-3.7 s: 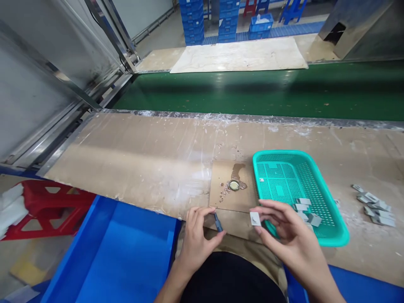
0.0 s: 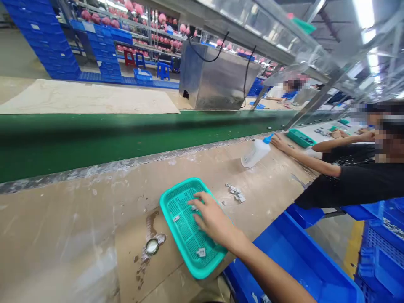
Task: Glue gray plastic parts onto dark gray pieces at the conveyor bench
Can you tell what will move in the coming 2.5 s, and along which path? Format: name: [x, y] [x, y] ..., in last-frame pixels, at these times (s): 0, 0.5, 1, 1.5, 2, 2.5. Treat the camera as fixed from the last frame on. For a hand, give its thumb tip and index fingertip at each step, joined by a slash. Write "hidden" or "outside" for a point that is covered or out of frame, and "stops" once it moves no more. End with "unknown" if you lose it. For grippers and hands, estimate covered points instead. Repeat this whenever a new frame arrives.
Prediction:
light gray plastic part: [194, 208] [189, 215] [187, 217] [152, 245] [139, 261] [140, 271]
right hand: [199, 217]/[190, 206] [189, 219]/[185, 212] [190, 216]/[189, 212] [156, 248]/[154, 236] [154, 255]/[150, 248] [156, 261]/[151, 260]

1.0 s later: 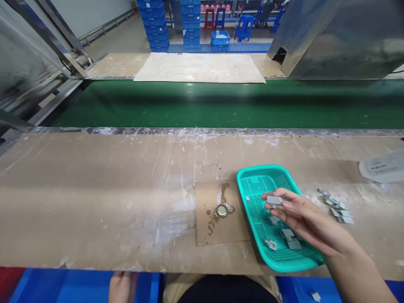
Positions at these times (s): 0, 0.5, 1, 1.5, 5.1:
light gray plastic part: [275, 200] [237, 208] [222, 214] [219, 221] [278, 152]
dark gray plastic piece: hidden [120, 300] outside [165, 299] [275, 155]
right hand: [277, 201]/[271, 195] [236, 212]/[231, 200] [228, 215]/[224, 207] [226, 219]/[221, 216] [228, 218]/[224, 210]

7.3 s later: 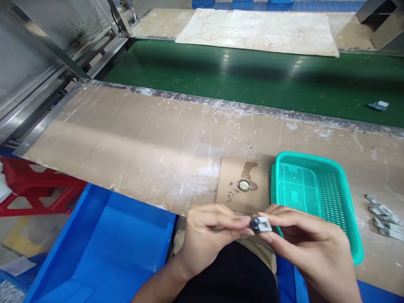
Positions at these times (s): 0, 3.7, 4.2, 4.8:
light gray plastic part: [264, 224] outside outside hidden
dark gray plastic piece: [254, 224] outside outside hidden
light gray plastic part: hidden hidden [310, 203] [277, 188]
right hand: [258, 232]/[260, 223] [308, 211]/[299, 216] [309, 200]/[297, 195] [277, 193]/[274, 182]

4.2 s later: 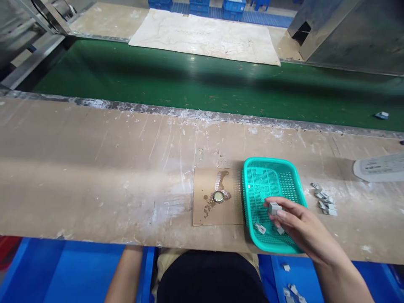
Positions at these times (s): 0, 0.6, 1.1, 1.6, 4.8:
light gray plastic part: [275, 209] [237, 203] [195, 208] [191, 210] [262, 126]
dark gray plastic piece: hidden [122, 258] [135, 270] [161, 255] [265, 128]
right hand: [273, 208]/[264, 201] [247, 208]/[244, 194] [224, 206]/[218, 198] [224, 207]/[220, 200] [230, 204]/[228, 197]

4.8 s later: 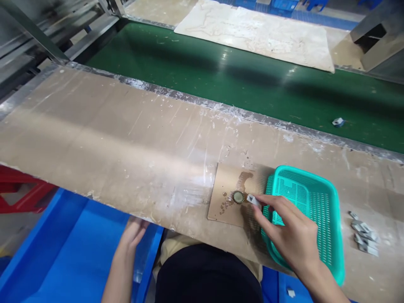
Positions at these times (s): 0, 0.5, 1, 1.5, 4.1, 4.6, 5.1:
light gray plastic part: [252, 199] [236, 196] [239, 198] [248, 229] [381, 132] stops
dark gray plastic piece: hidden [147, 238] [190, 221] [227, 215] [375, 131] stops
light gray plastic part: hidden hidden hidden hidden [291, 236] [286, 213] [244, 196]
right hand: [256, 205]/[255, 198] [245, 204]/[243, 196] [250, 205]/[248, 198] [250, 231]/[250, 223] [296, 239]/[294, 241] [292, 213]/[277, 204] [248, 201]/[242, 193]

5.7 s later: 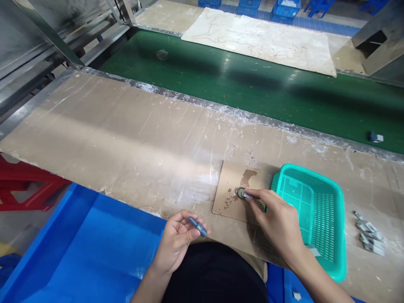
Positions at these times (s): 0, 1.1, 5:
light gray plastic part: [247, 195] [236, 196] [364, 127]
dark gray plastic piece: [198, 226] [219, 210] [363, 131]
left hand: [202, 231]/[195, 220] [222, 214]/[219, 207] [165, 206]/[161, 205]
right hand: [251, 197]/[245, 193] [250, 199]/[244, 195] [325, 213]/[299, 202]

